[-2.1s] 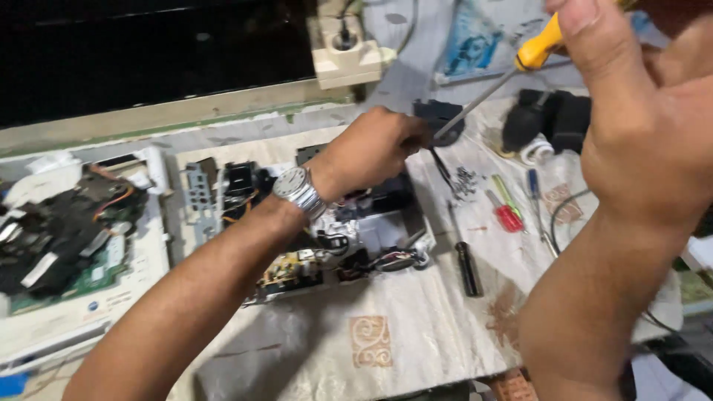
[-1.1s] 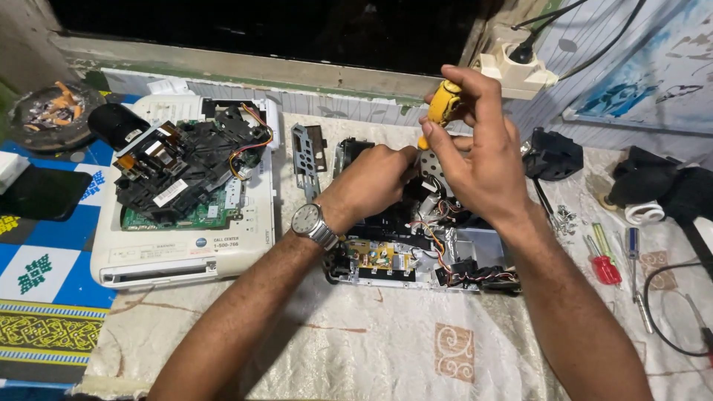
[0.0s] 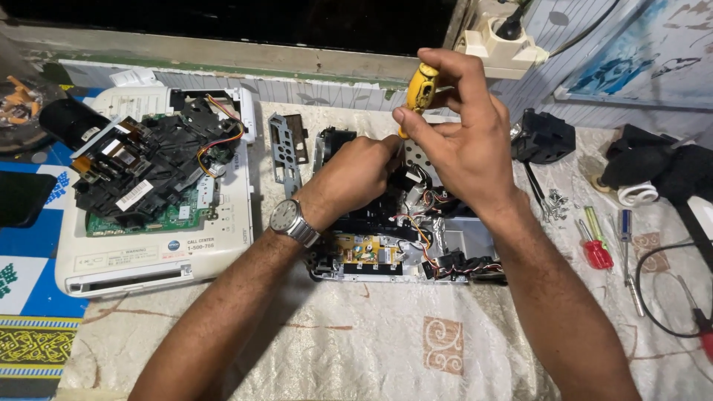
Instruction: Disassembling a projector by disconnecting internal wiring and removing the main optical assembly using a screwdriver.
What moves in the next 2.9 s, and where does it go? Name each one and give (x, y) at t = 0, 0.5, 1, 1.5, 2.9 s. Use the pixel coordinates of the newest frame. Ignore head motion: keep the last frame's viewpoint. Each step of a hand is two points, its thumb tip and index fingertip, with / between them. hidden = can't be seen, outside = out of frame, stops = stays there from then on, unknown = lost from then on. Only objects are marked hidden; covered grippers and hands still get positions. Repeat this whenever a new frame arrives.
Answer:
yellow-handled screwdriver: (411, 114) (419, 124) (422, 122) (414, 121) (456, 104)
left hand: (377, 169)/(397, 157) (402, 161)/(409, 149) (411, 158)/(399, 145) (415, 160)/(399, 150) (384, 177)/(390, 171)
right hand: (399, 110)/(427, 57) (421, 104)/(423, 71) (421, 95)/(420, 54) (415, 101)/(423, 50) (469, 79)/(502, 11)

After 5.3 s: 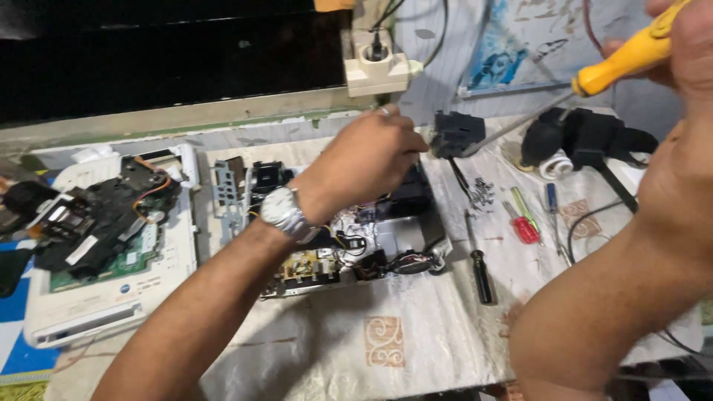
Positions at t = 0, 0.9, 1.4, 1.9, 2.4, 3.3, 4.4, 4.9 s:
yellow-handled screwdriver: (596, 78) (263, 148) (263, 145) (256, 144) (242, 146) (244, 145) (249, 143) (253, 142)
left hand: (410, 152)/(425, 154) (277, 182)/(286, 180) (280, 181)/(287, 177) (285, 173)/(283, 170) (294, 172)/(288, 160) (298, 170)/(279, 175) (296, 167)/(280, 169) (302, 166)/(279, 169)
right hand: (701, 21)/(677, 4) (256, 137)/(255, 100) (253, 135)/(253, 97) (238, 134)/(243, 94) (234, 117)/(214, 96) (234, 121)/(217, 97) (238, 132)/(220, 81) (247, 122)/(225, 82)

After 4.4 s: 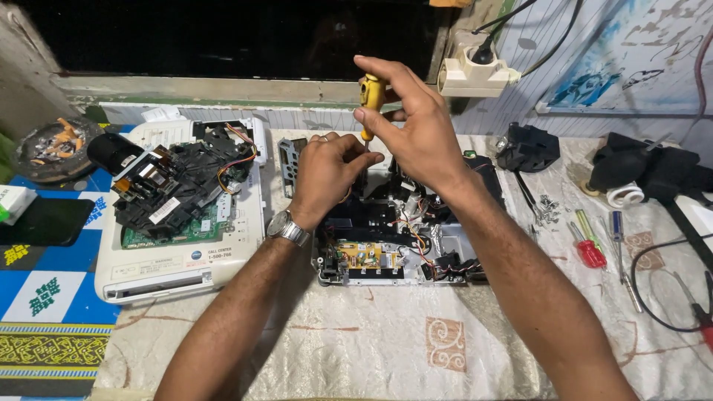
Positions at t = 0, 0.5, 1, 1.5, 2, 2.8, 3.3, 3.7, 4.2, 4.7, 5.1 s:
yellow-handled screwdriver: (368, 126) (373, 125) (381, 122) (444, 103) (521, 86) (513, 96) (424, 140) (418, 146) (412, 148) stops
left hand: (382, 156)/(362, 156) (388, 156)/(362, 156) (386, 151)/(374, 148) (371, 192)/(380, 183) (371, 197)/(369, 191) (369, 200)/(370, 185) (397, 173)/(382, 178) (396, 187)/(393, 193) (391, 185)/(395, 184) (390, 188)/(400, 175) (387, 188)/(400, 176)
right hand: (357, 113)/(358, 59) (370, 105)/(363, 61) (378, 105)/(374, 52) (457, 84)/(469, 22) (547, 52)/(584, 4) (531, 60)/(570, 11) (416, 121)/(419, 85) (409, 127)/(411, 90) (405, 129)/(404, 92) (408, 127)/(410, 90) (404, 131)/(408, 94)

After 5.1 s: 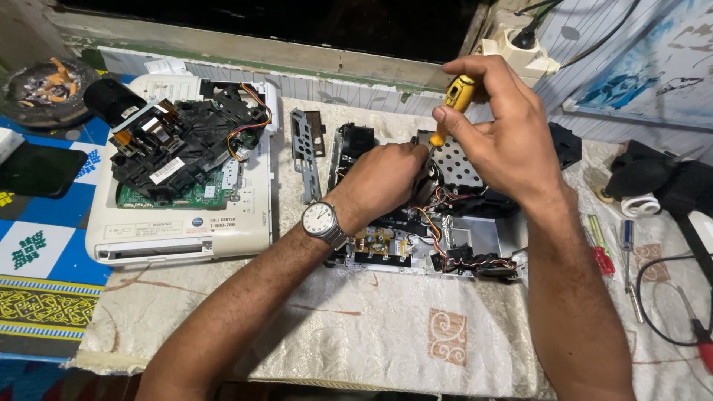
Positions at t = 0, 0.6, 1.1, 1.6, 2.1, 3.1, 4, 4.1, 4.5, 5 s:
yellow-handled screwdriver: (441, 133) (447, 135) (443, 136) (444, 140) (448, 137) (453, 134) (448, 134) (455, 134) (453, 133) (470, 129)
left hand: (403, 173)/(419, 161) (395, 169)/(413, 167) (402, 186)/(410, 191) (391, 201)/(387, 217) (389, 200)/(388, 216) (388, 200)/(391, 216) (421, 203)/(405, 199) (423, 196)/(408, 199) (414, 199)/(411, 202) (401, 196)/(405, 198)
right hand: (438, 111)/(450, 70) (461, 116)/(442, 80) (438, 106)/(437, 69) (444, 109)/(443, 72) (450, 99)/(443, 78) (467, 103)/(456, 60) (449, 97)/(444, 67) (474, 100)/(459, 56) (453, 109)/(449, 60) (480, 104)/(474, 54)

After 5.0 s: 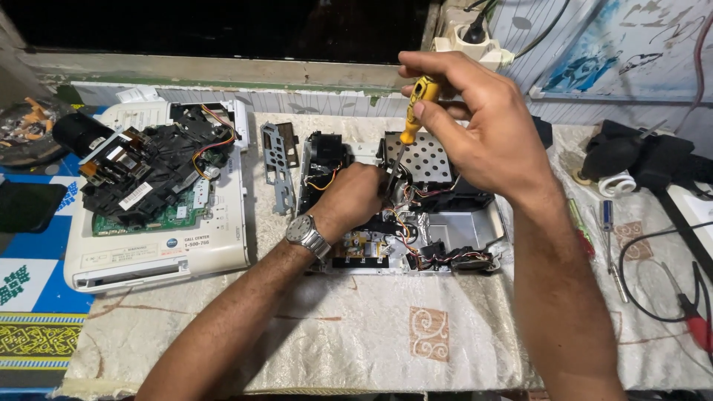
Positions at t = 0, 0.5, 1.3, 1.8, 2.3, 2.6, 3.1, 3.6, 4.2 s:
yellow-handled screwdriver: (410, 129) (443, 124) (472, 119) (488, 114) (491, 113) (491, 112) (491, 113) (488, 115) (496, 111)
left hand: (375, 199)/(380, 200) (378, 201)/(383, 204) (370, 198)/(378, 210) (368, 201)/(380, 199) (364, 199)/(379, 195) (359, 200)/(380, 199) (375, 197)/(383, 203) (359, 197)/(376, 205) (363, 196)/(374, 204)
right hand: (417, 104)/(402, 58) (455, 95)/(443, 38) (486, 87)/(484, 19) (508, 79)/(511, 6) (509, 81)/(514, 7) (507, 82)/(512, 6) (507, 85)/(513, 9) (503, 83)/(507, 11) (512, 78)/(518, 6)

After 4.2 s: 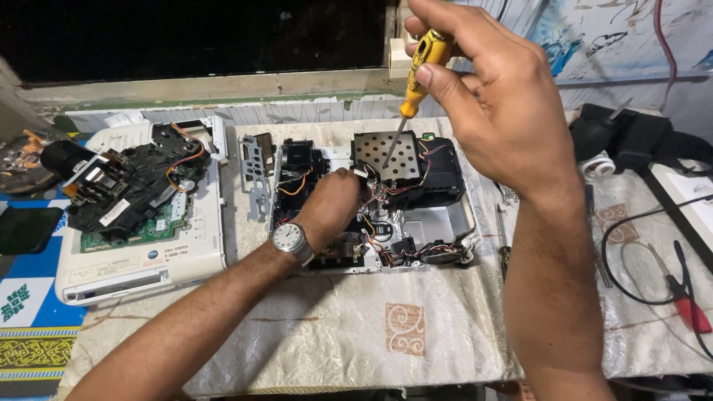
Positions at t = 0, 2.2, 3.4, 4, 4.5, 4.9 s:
yellow-handled screwdriver: (412, 101) (657, 85) (309, 112) (308, 113) (306, 112) (286, 97)
left hand: (341, 196)/(352, 204) (524, 186)/(520, 190) (312, 140)/(319, 131) (309, 141)/(320, 133) (312, 141)/(317, 137) (297, 142)/(309, 133)
right hand: (424, 69)/(410, 2) outside (309, 96)/(308, 67) (304, 99)/(303, 71) (300, 98)/(301, 68) (272, 74)/(254, 40)

